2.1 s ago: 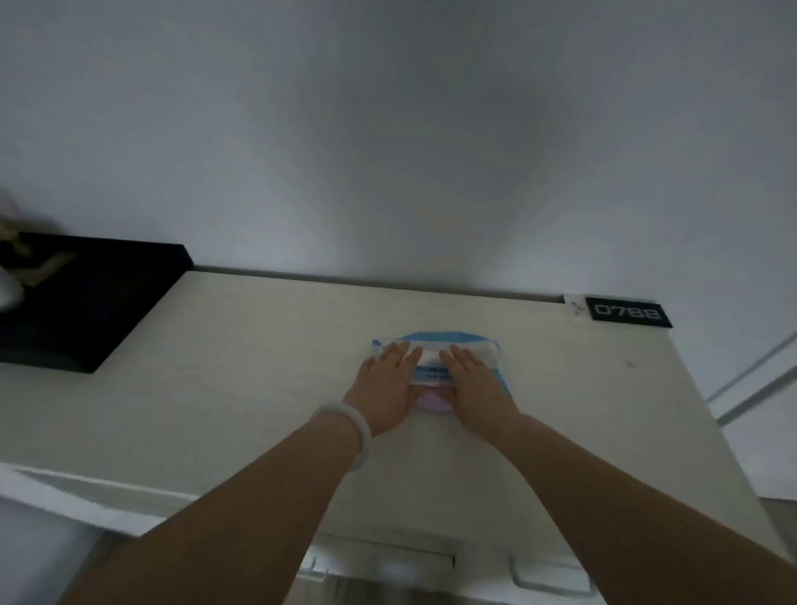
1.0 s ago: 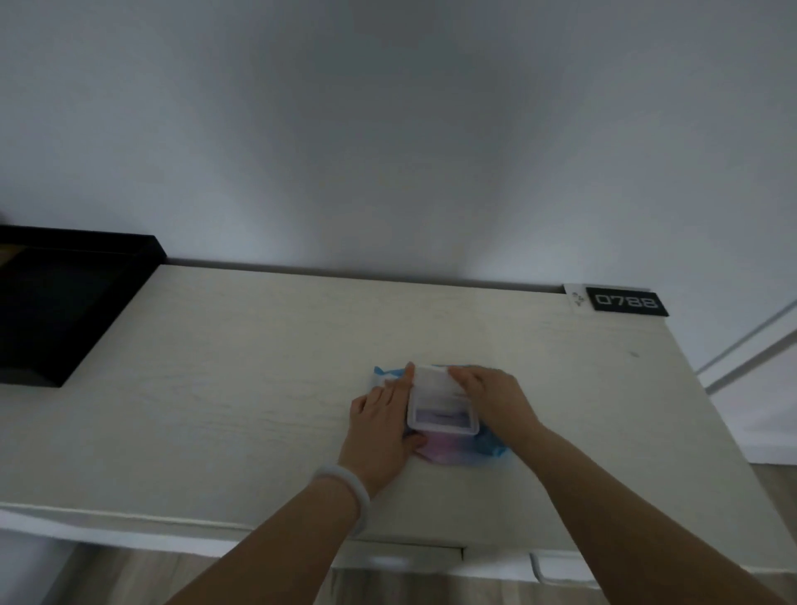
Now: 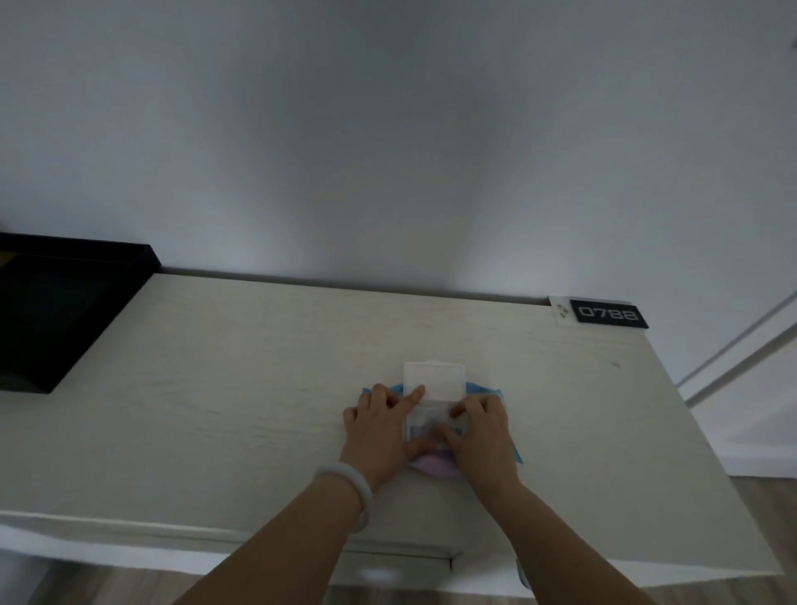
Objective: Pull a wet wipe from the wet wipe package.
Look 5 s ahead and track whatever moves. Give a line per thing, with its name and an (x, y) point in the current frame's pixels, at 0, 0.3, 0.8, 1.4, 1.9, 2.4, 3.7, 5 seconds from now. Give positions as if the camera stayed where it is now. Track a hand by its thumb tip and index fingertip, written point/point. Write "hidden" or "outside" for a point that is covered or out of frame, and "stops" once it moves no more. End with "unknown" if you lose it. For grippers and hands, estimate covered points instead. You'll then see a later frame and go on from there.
left hand: (441, 438)/(421, 383) (420, 418)/(413, 378) (416, 419)/(426, 392) (417, 421)/(425, 389) (415, 422)/(424, 391) (421, 426)/(426, 391) (418, 427)/(421, 401) (426, 414)/(417, 393)
right hand: (437, 426)/(453, 414) (440, 434)/(436, 420) (441, 438)/(441, 438) (443, 435)/(443, 437) (451, 419)/(452, 427) (449, 412)/(449, 432) (436, 416)/(436, 422) (457, 386)/(456, 409)

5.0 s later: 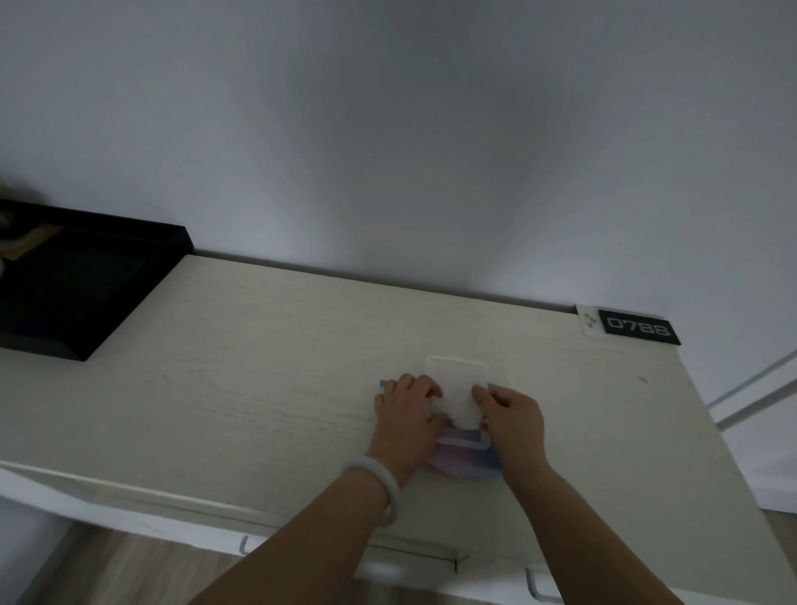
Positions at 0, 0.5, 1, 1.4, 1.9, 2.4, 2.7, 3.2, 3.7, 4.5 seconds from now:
blue and pink wet wipe package: (453, 434) (458, 434) (454, 431) (445, 429) (445, 429) (442, 425) (441, 427) (447, 429) (447, 427) (426, 378)
white wet wipe: (460, 405) (481, 386) (476, 403) (465, 420) (483, 489) (487, 483) (488, 493) (512, 459) (526, 503) (493, 377)
left hand: (444, 413)/(436, 392) (447, 415)/(436, 418) (450, 415)/(439, 404) (429, 413)/(434, 400) (430, 405)/(436, 390) (431, 404)/(431, 383) (436, 408)/(438, 385) (429, 396)/(410, 377) (401, 406)/(426, 399) (470, 376)/(466, 373)
right hand: (478, 388)/(475, 411) (531, 360)/(518, 358) (506, 403)/(517, 400) (454, 417)/(461, 430) (465, 432)/(446, 417) (475, 437)/(457, 408) (460, 449)/(442, 418) (497, 411)/(495, 374) (498, 436)/(467, 417) (507, 372)/(520, 333)

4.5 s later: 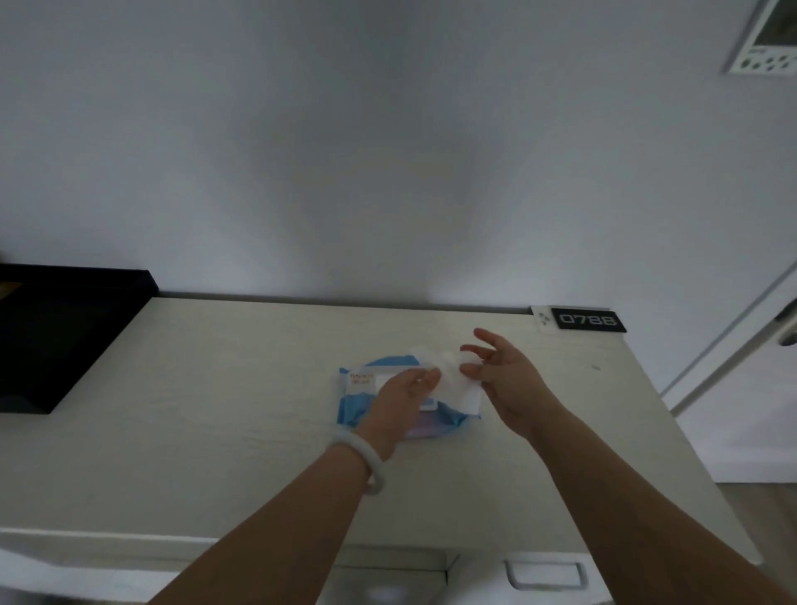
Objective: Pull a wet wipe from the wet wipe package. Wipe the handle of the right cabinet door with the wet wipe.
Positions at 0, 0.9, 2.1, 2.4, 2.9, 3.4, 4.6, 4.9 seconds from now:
white wet wipe: (452, 379) (441, 415) (452, 429) (470, 452) (542, 505) outside (553, 589) (551, 591)
left hand: (430, 381)/(428, 379) (426, 373)/(428, 385) (437, 377)/(438, 383) (468, 398)/(470, 401) (532, 479)/(516, 455) (526, 477)/(518, 455) (518, 530)/(533, 484) (519, 531)/(535, 484)
right hand: (462, 372)/(472, 336) (465, 399)/(461, 406) (515, 421)/(502, 416) (499, 424)/(469, 421) (567, 488)/(545, 467) (737, 586)/(685, 557) (552, 574)/(563, 563) (593, 590)/(577, 588)

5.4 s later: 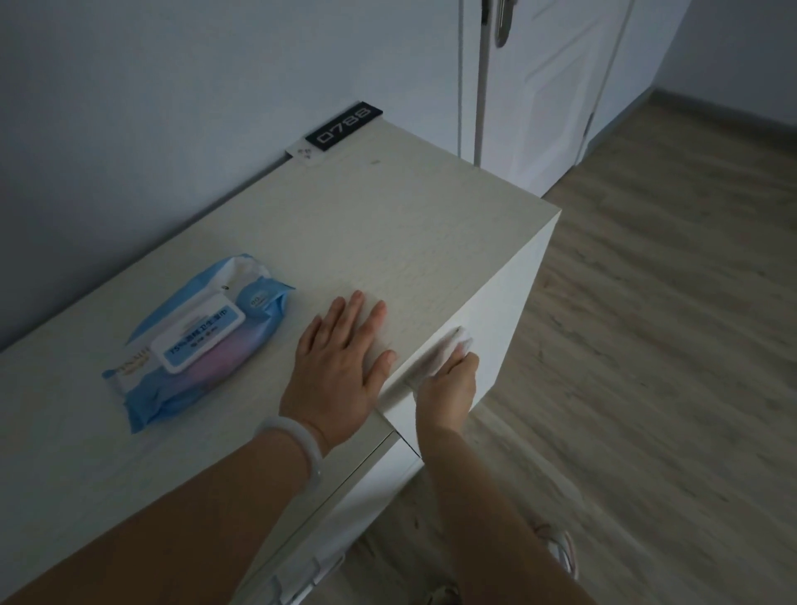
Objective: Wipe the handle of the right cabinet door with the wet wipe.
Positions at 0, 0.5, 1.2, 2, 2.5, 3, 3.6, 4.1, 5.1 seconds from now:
white wet wipe: (442, 357) (442, 360) (467, 339) (468, 325) (419, 378) (413, 389) (402, 396) (421, 386) (412, 402)
right hand: (459, 353)/(448, 366) (465, 343)/(452, 358) (470, 335)/(458, 355) (477, 321)/(464, 341) (436, 363)/(430, 377) (442, 361)/(427, 380) (429, 369)/(419, 388) (450, 346)/(442, 369) (416, 375)/(412, 381)

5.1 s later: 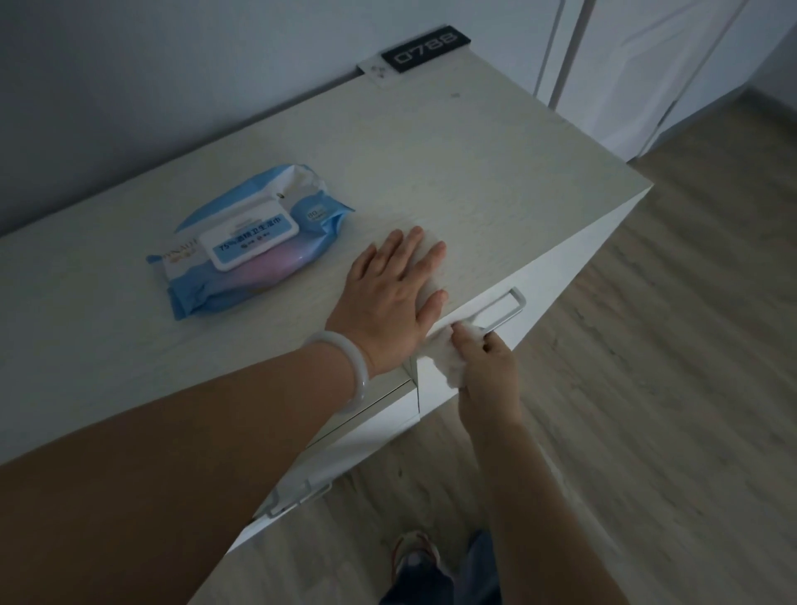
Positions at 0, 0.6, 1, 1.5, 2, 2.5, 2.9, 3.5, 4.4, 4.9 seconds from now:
white wet wipe: (450, 352) (460, 347) (458, 352) (464, 350) (482, 342) (463, 354) (483, 345) (468, 354) (523, 292) (522, 305)
right hand: (459, 326)/(453, 331) (461, 324)/(457, 335) (451, 334)/(445, 339) (454, 338)/(459, 339) (469, 324)/(472, 328) (457, 336)/(462, 344) (473, 323)/(474, 332) (458, 330)/(462, 342) (526, 297)/(526, 313) (523, 295)/(522, 319)

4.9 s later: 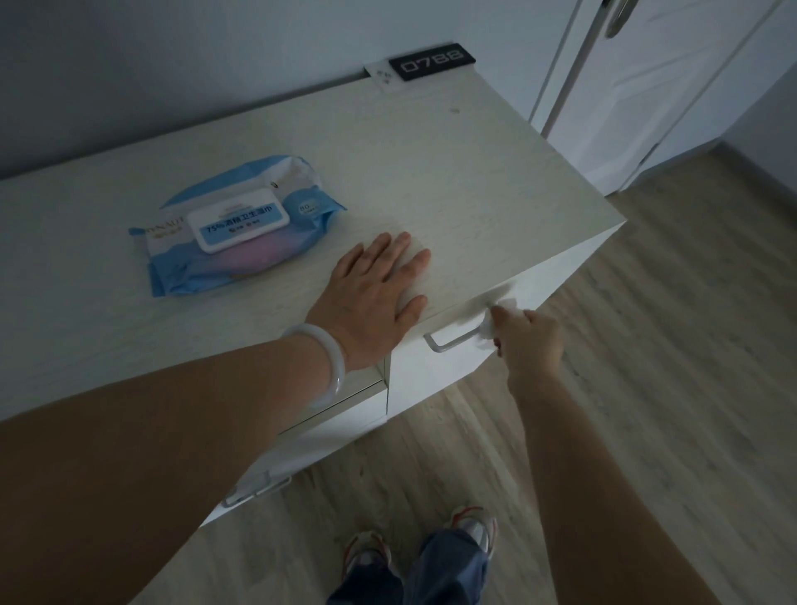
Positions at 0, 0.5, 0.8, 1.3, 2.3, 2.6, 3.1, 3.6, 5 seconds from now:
white wet wipe: (496, 318) (472, 331) (474, 330) (461, 336) (448, 357) (460, 352) (438, 370) (489, 349) (447, 366)
right hand: (498, 309)/(495, 331) (487, 310)/(472, 331) (483, 317)/(469, 337) (468, 320)/(453, 336) (440, 322)/(438, 342) (442, 322)/(444, 339) (431, 340)/(423, 341) (477, 318)/(476, 330) (441, 333)/(444, 350)

